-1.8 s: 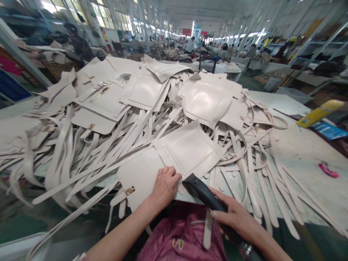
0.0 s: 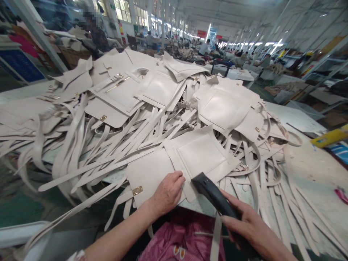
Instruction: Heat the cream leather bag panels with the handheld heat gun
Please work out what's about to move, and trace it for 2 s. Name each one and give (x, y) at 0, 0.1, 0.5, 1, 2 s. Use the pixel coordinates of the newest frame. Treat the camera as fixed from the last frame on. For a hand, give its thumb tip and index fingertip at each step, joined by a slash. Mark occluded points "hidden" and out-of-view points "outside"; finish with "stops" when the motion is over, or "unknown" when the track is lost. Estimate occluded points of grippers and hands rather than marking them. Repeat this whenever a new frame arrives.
black handheld heat gun with hose: (215, 197) (211, 202) (239, 186) (239, 165) (226, 142)
cream leather bag panel with gold clasp: (175, 164) (175, 163) (172, 166) (176, 169) (168, 173)
left hand: (179, 189)/(187, 182) (181, 188)/(187, 181) (200, 191)/(204, 176) (218, 188)/(222, 177) (202, 195)/(201, 194)
right hand: (220, 214)/(215, 188) (217, 221)/(210, 193) (236, 190)/(240, 176) (236, 163)/(236, 154) (222, 144)/(226, 133)

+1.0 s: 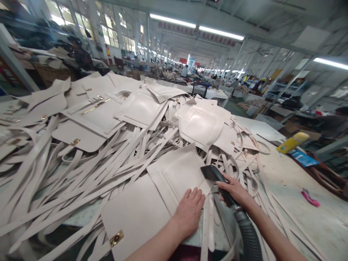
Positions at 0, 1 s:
black handheld heat gun with hose: (220, 183) (205, 160)
cream leather bag panel with gold clasp: (159, 194) (150, 201)
left hand: (203, 211)/(206, 197) (187, 223)/(186, 222)
right hand: (217, 181)/(217, 171) (202, 163)/(206, 151)

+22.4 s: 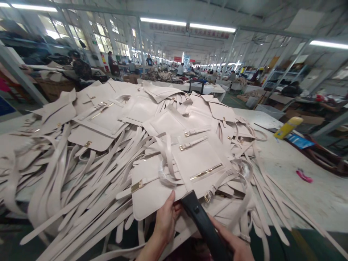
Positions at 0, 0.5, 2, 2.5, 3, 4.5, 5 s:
black handheld heat gun with hose: (203, 222) (246, 199) (195, 171) (188, 168) (201, 158) (198, 211) (208, 210)
cream leather bag panel with buckles and zipper: (178, 171) (176, 170) hidden (172, 188) (171, 186) (177, 176) (154, 140)
right hand: (215, 256)/(206, 218) (248, 214)/(249, 194) (197, 180)/(191, 162) (184, 173)/(179, 158) (198, 165)/(201, 148) (212, 241)/(202, 207) unknown

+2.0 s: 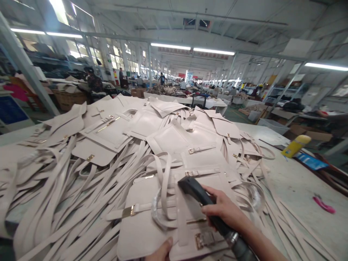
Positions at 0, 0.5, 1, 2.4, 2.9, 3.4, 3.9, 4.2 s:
black handheld heat gun with hose: (202, 197) (194, 193) (209, 181) (207, 250) (219, 249) (231, 247) (219, 230) (209, 204)
cream leather bag panel with buckles and zipper: hidden (176, 213) (174, 211) (183, 202) (161, 163) (188, 182) (187, 180) (183, 179)
right hand: (205, 209)/(198, 185) (191, 200)/(184, 180) (206, 190)/(208, 169) outside/(211, 244) unknown

